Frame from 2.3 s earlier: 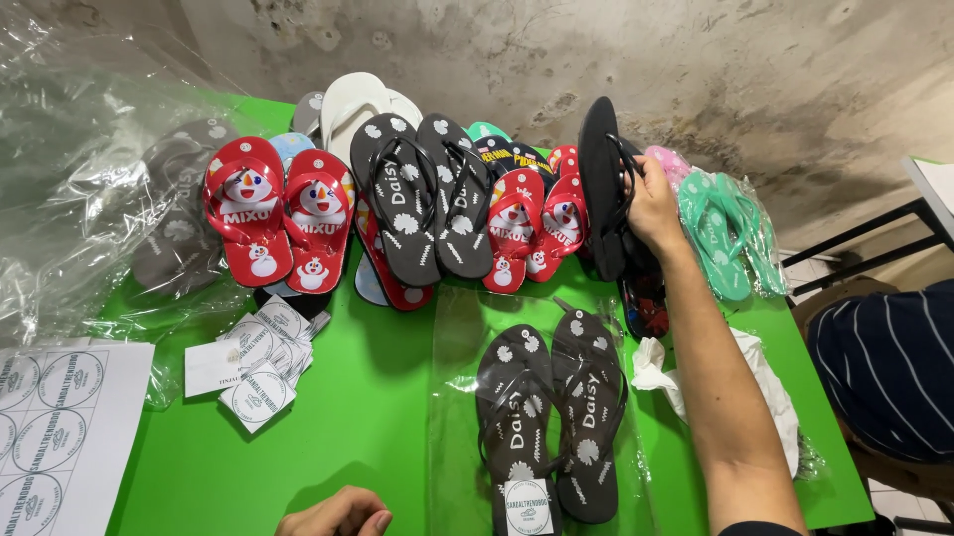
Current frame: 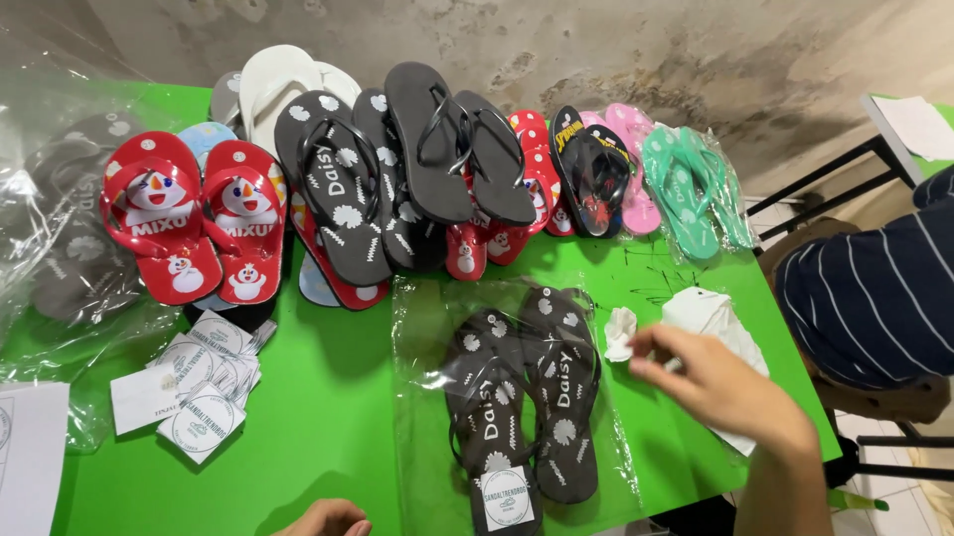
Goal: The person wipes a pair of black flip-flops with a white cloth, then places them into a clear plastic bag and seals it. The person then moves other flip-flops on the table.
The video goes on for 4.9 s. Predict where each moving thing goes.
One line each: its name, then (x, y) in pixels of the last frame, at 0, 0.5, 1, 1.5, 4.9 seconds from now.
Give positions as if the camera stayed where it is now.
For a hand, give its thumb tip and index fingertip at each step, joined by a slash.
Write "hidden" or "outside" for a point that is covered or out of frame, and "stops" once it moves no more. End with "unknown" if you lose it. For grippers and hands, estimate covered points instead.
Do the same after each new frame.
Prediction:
clear plastic bag with black Daisy flip-flops: (519, 405) (519, 405) (518, 418) (542, 426) (716, 168)

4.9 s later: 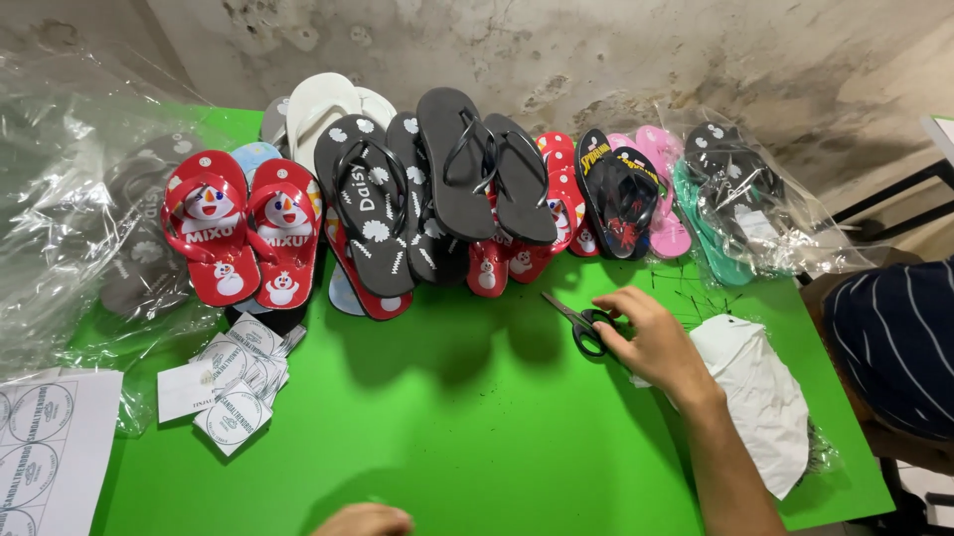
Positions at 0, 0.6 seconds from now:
left hand: (371, 512)/(377, 503) (109, 503)/(52, 471)
right hand: (599, 325)/(595, 304) (583, 343)/(585, 312)

